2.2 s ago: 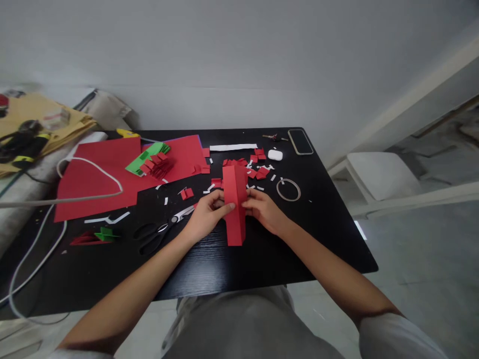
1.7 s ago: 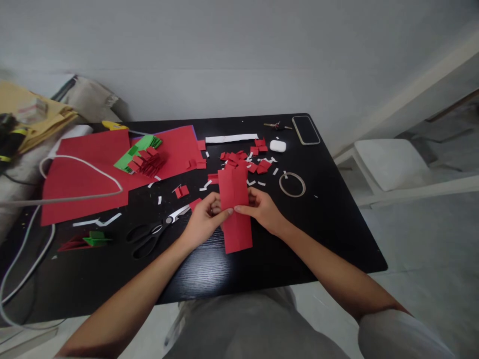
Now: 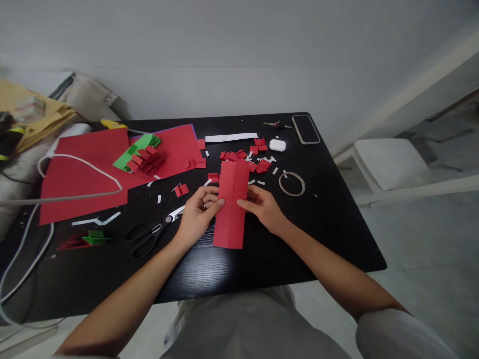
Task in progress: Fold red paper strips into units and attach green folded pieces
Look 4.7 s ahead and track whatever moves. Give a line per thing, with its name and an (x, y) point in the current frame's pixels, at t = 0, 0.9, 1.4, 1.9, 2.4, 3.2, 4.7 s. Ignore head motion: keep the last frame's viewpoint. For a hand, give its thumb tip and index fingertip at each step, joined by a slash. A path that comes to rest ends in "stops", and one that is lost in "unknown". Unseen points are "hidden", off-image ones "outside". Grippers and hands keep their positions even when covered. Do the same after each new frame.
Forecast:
folded red paper strip: (231, 204) (230, 201) (230, 208) (229, 200) (231, 207) (233, 210) (238, 216)
left hand: (226, 200)/(220, 192) (233, 214)/(227, 185) (232, 213)/(230, 192) (224, 201)/(222, 202) (226, 203)/(223, 199) (228, 206)/(221, 202) (239, 224)/(234, 231)
right hand: (237, 202)/(237, 194) (235, 207)/(238, 190) (235, 211)/(232, 195) (237, 207)/(238, 193) (236, 207)/(237, 197) (237, 201)/(243, 198) (237, 200)/(243, 202)

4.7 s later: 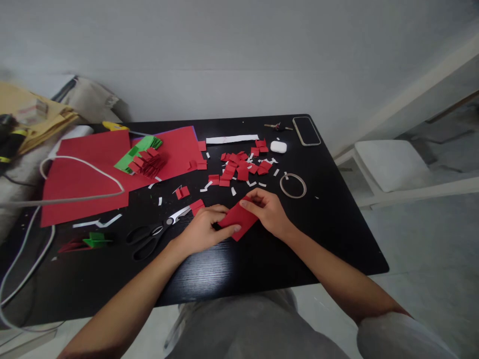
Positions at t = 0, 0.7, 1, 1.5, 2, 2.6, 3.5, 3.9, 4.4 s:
folded red paper strip: (239, 218) (240, 213) (240, 214) (241, 212) (241, 213) (241, 213) (242, 208) stops
left hand: (240, 227)/(235, 233) (230, 211)/(225, 210) (229, 211)/(232, 201) (228, 210)/(232, 201) (228, 210)/(233, 201) (228, 211)/(232, 201) (225, 203)/(222, 196) (224, 202)/(223, 196) (230, 204)/(228, 214)
right hand: (238, 202)/(244, 203) (240, 200)/(247, 198) (240, 201)/(247, 197) (244, 197)/(245, 195) (245, 196)/(245, 195) (244, 194)/(245, 196) (248, 190)/(249, 190) stops

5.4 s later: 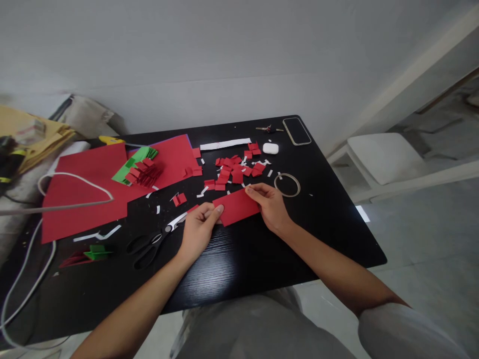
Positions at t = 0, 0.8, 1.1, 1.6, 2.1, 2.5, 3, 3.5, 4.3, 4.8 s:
folded red paper strip: (237, 206) (233, 204) (229, 227) (235, 225) (237, 228) (234, 229) (221, 213) stops
left hand: (225, 206)/(222, 216) (227, 216)/(225, 220) (224, 212)/(221, 200) (225, 213)/(226, 207) (227, 214)/(226, 210) (224, 213)/(224, 217) (206, 200)/(206, 203) (205, 200)/(205, 202) (202, 198)/(203, 201) (202, 198)/(203, 201)
right hand: (245, 189)/(247, 189) (243, 196)/(248, 189) (232, 217)/(235, 209) (234, 209)/(235, 205) (233, 210)/(233, 208) (230, 216)/(231, 212) (233, 211)/(241, 206) (234, 208)/(240, 206) (238, 202)/(245, 194) (234, 204)/(236, 206)

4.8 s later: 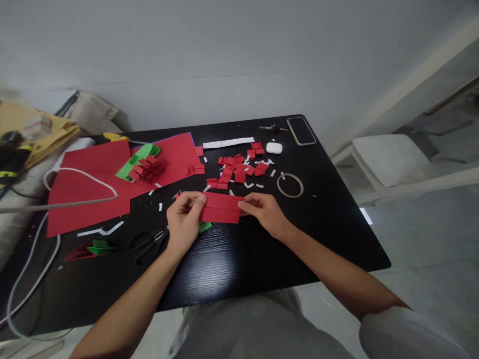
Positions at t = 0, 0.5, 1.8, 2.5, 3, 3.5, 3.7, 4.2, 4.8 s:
folded red paper strip: (222, 208) (220, 208) (230, 203) (229, 241) (231, 244) (235, 244) (235, 245) (239, 244) (233, 246)
left hand: (204, 196)/(205, 199) (202, 196)/(203, 198) (209, 202)/(209, 206) (231, 218)/(227, 223) (231, 222)/(229, 225) (226, 221)/(224, 225) (227, 223)/(224, 226) (222, 226)/(222, 227) (231, 224)/(228, 229)
right hand: (236, 204)/(237, 206) (234, 207)/(236, 206) (244, 194)/(246, 191) (231, 221)/(232, 222) (232, 224)/(233, 224) stops

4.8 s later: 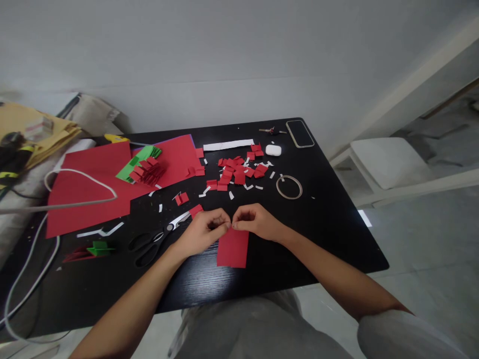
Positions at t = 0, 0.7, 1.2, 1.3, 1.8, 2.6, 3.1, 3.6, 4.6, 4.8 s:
folded red paper strip: (233, 247) (229, 247) (228, 245) (228, 246) (225, 247) (223, 242) (223, 243) (224, 240) (222, 234) (225, 233)
left hand: (231, 225)/(228, 230) (230, 225)/(228, 229) (228, 224)/(228, 229) (229, 224)/(228, 229) (227, 225)/(226, 229) (225, 221)/(223, 227) (225, 221)/(222, 227) (226, 219)/(223, 226) (223, 214)/(220, 220) (223, 214)/(221, 219)

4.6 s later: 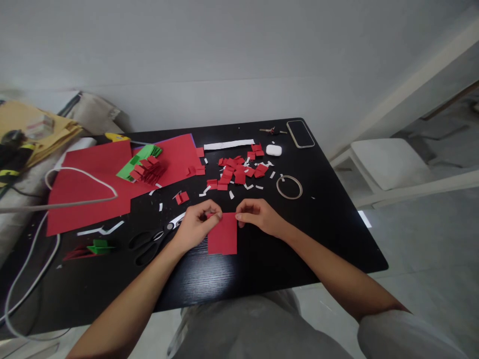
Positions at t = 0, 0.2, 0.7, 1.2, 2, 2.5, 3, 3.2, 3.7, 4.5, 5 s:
folded red paper strip: (222, 233) (225, 233) (228, 234) (242, 238) (242, 246) (234, 247) (235, 250) (236, 252) (234, 248) (221, 229) (223, 225)
left hand: (223, 214)/(220, 220) (223, 213)/(221, 218) (228, 214)/(224, 221) (229, 226)/(224, 231) (232, 227)/(226, 234) (228, 226)/(224, 232) (231, 225)/(228, 230) (229, 228)/(228, 231) (228, 224)/(225, 227) (217, 204)/(213, 209) (217, 200)/(214, 206)
right hand: (234, 218)/(237, 218) (232, 217)/(236, 219) (232, 217)/(236, 218) (232, 219)/(235, 220) (231, 226)/(234, 226) (231, 226)/(234, 226) (232, 231)/(234, 230) (233, 232)/(234, 231) (234, 230)/(234, 230) (231, 226)/(233, 226) (231, 221)/(232, 221)

